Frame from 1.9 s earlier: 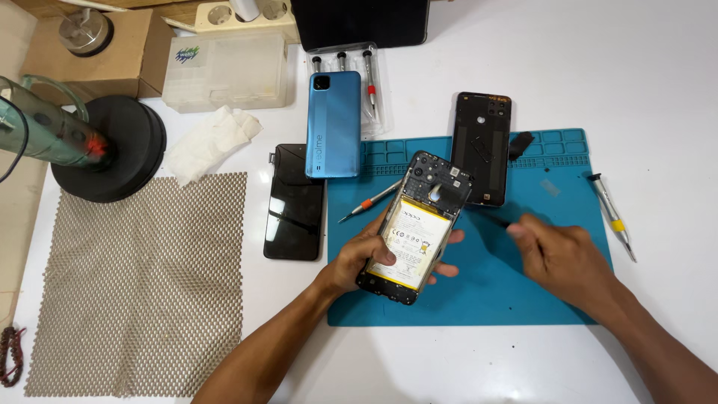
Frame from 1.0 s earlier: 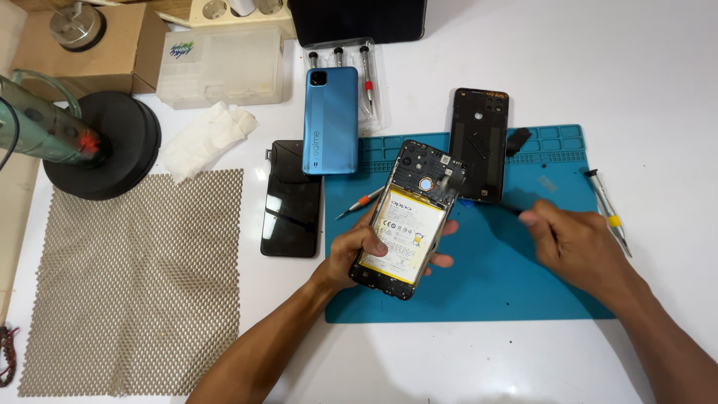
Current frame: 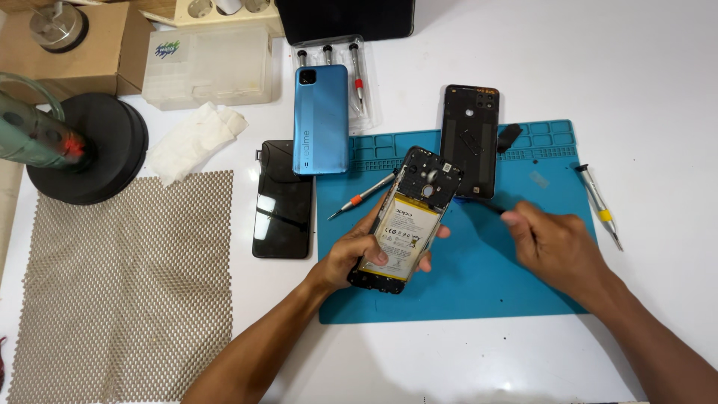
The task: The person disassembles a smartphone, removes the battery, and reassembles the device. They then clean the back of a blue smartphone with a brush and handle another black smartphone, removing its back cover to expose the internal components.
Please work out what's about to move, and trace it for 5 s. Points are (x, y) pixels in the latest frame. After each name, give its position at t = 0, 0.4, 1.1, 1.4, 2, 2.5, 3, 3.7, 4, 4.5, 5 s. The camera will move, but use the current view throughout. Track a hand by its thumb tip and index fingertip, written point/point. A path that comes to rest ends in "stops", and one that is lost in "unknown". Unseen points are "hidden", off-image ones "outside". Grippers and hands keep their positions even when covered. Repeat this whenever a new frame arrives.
black Oppo smartphone: (406, 220) (408, 221) (415, 226) (411, 224) (408, 224) (410, 223) (414, 224) (420, 223) (418, 223) (407, 209) (406, 214)
black toothbrush: (494, 209) (491, 211) (492, 202) (489, 207) (463, 235) (449, 253) (449, 250) (468, 221) (468, 216) (506, 211) (501, 205)
left hand: (374, 266)/(420, 181) (373, 266)/(422, 182) (383, 271)/(431, 191) (383, 274)/(431, 188) (386, 276)/(422, 182) (387, 275)/(424, 184) (394, 267)/(422, 182) (397, 260)/(422, 177) (393, 262)/(419, 174) (388, 250)/(401, 163) (433, 236)/(409, 187)
right hand: (505, 220)/(522, 238) (506, 221)/(524, 239) (503, 219)/(519, 239) (503, 221)/(520, 243) (482, 249)/(508, 261) (470, 263)/(494, 270) (468, 260)/(489, 268) (481, 234)/(502, 243) (489, 228)/(512, 239) (529, 213)/(549, 241) (523, 210)/(547, 239)

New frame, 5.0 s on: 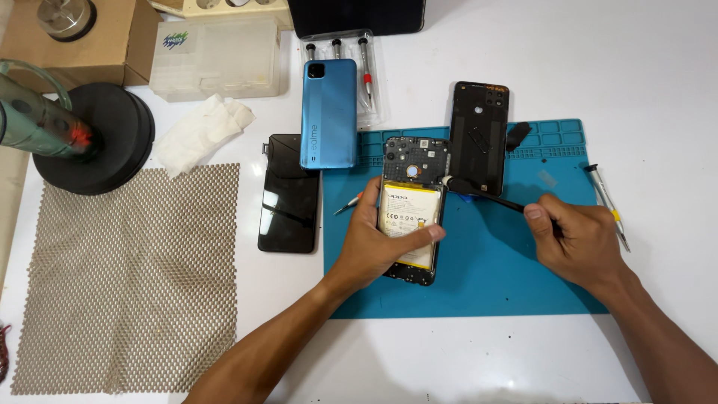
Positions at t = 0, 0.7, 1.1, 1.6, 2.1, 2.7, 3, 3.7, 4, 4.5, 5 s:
black Oppo smartphone: (411, 210) (415, 212) (413, 211) (421, 212) (429, 216) (428, 216) (428, 215) (425, 209) (412, 209) (413, 206) (408, 203)
black toothbrush: (505, 203) (497, 202) (493, 212) (489, 216) (487, 209) (496, 205) (509, 181) (569, 130) (595, 116) (584, 144) (565, 156)
left hand: (438, 232)/(413, 183) (432, 231)/(415, 185) (431, 232)/(412, 183) (436, 234)/(416, 179) (443, 240)/(422, 184) (444, 241)/(425, 188) (444, 241)/(425, 190) (432, 226)/(417, 179) (421, 225)/(411, 183) (423, 224)/(410, 182) (416, 208)/(402, 174)
right hand: (527, 208)/(551, 238) (522, 212)/(550, 230) (514, 224)/(547, 241) (508, 227)/(541, 241) (507, 223)/(541, 241) (513, 219)/(546, 238) (529, 201)/(561, 228) (586, 159)/(582, 163) (575, 161)/(576, 158) (556, 176)/(566, 172) (533, 183)/(548, 171)

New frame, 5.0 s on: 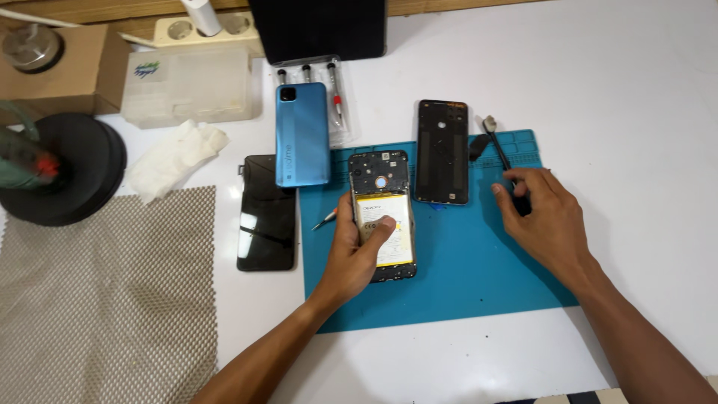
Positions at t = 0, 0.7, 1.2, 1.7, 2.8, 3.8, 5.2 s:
black Oppo smartphone: (383, 215) (384, 213) (396, 213) (462, 194) (526, 175) (451, 178) (444, 204)
phone back cover with black inside: (442, 151) (449, 160) (459, 189) (463, 185) (463, 185) (423, 200) hidden
left hand: (390, 220)/(375, 188) (385, 224)/(370, 185) (390, 226)/(382, 187) (454, 207)/(457, 178) (388, 187)/(380, 182) (419, 194)/(405, 156) (418, 210)/(417, 165)
right hand: (496, 191)/(508, 180) (477, 193)/(493, 172) (485, 210)/(487, 204) (486, 191)/(472, 179) (559, 157)/(499, 159) (448, 177)/(453, 145) (469, 194)/(456, 206)

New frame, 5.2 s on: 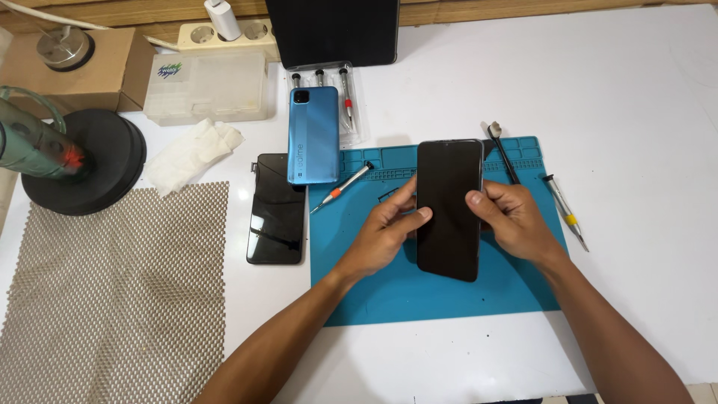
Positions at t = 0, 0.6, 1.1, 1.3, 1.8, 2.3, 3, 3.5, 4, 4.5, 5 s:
black Oppo smartphone: (450, 209) (439, 212) (450, 225) (449, 223) (425, 203) (413, 193) (412, 193) (409, 193) (413, 194) (414, 195) (430, 207)
left hand: (424, 213)/(424, 169) (446, 224)/(431, 168) (457, 237)/(448, 178) (455, 235)/(444, 179) (432, 206)/(414, 161) (420, 196)/(403, 158) (423, 197)/(401, 156) (418, 198)/(393, 156) (426, 203)/(397, 159) (429, 204)/(398, 159) (439, 216)/(414, 162)
right hand: (474, 199)/(462, 211) (466, 198)/(476, 227) (494, 177)/(495, 213) (491, 180)/(496, 217) (437, 239)/(465, 260) (433, 245)/(465, 266) (432, 233)/(458, 255) (440, 239)/(455, 239) (448, 233)/(461, 242) (452, 238)/(468, 250) (468, 228)/(485, 239)

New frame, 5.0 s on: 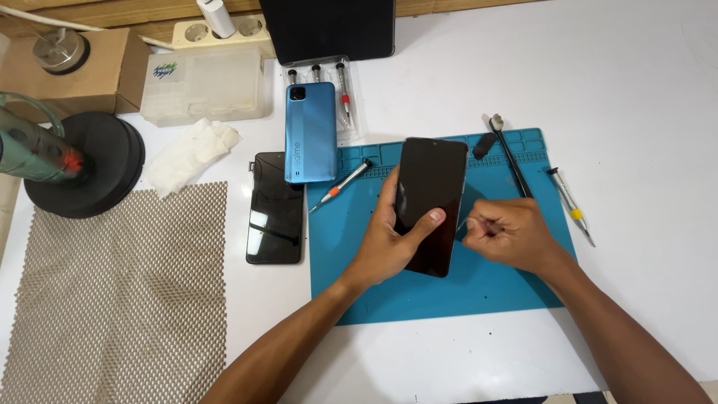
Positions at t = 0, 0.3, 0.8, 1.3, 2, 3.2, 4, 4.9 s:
black Oppo smartphone: (429, 205) (418, 201) (417, 192) (422, 187) (449, 192) (457, 215) (449, 195) (437, 200)
left hand: (439, 215)/(412, 160) (430, 205)/(406, 158) (415, 216)/(391, 157) (427, 208)/(402, 157) (443, 220)/(435, 176) (447, 237)/(450, 209) (428, 214)/(430, 168) (442, 226)/(434, 179)
right hand: (469, 226)/(487, 237) (469, 206)/(468, 210) (462, 206)/(465, 224) (462, 197)/(468, 198) (465, 197)/(476, 193) (466, 220)/(469, 207) (474, 201)/(474, 184) (461, 211)/(456, 187)

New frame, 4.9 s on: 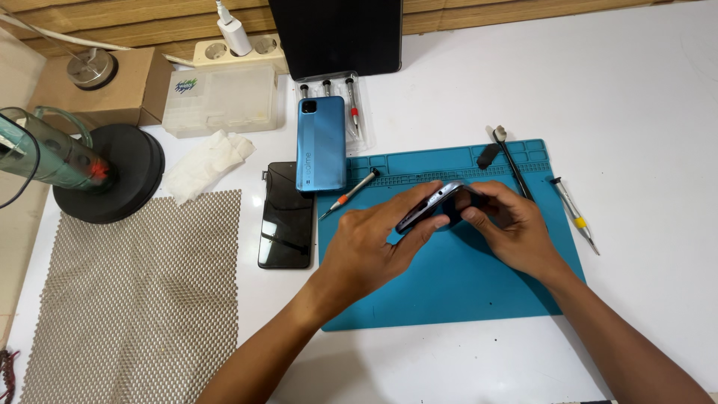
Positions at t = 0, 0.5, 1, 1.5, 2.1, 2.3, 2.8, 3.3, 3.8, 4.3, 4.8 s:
black Oppo smartphone: (440, 205) (447, 205) (450, 211) (451, 222) (473, 193) (446, 199) (444, 209) (454, 215) (461, 205) (498, 181) (475, 195)
left hand: (443, 229)/(435, 184) (437, 217)/(432, 189) (446, 228)/(434, 177) (459, 239)/(452, 204) (431, 224)/(434, 195) (418, 210)/(411, 180) (420, 198)/(416, 161) (435, 209)/(427, 176) (425, 188)/(427, 156) (398, 210)/(390, 197) (414, 175)/(411, 173)
right hand: (465, 216)/(460, 193) (458, 224)/(453, 199) (464, 225)/(463, 204) (455, 235)/(456, 208) (493, 207)/(515, 182) (472, 217)/(482, 183) (458, 237)/(458, 210) (461, 231)/(468, 201) (468, 220)/(476, 192) (505, 178)/(497, 180) (483, 187)/(474, 191)

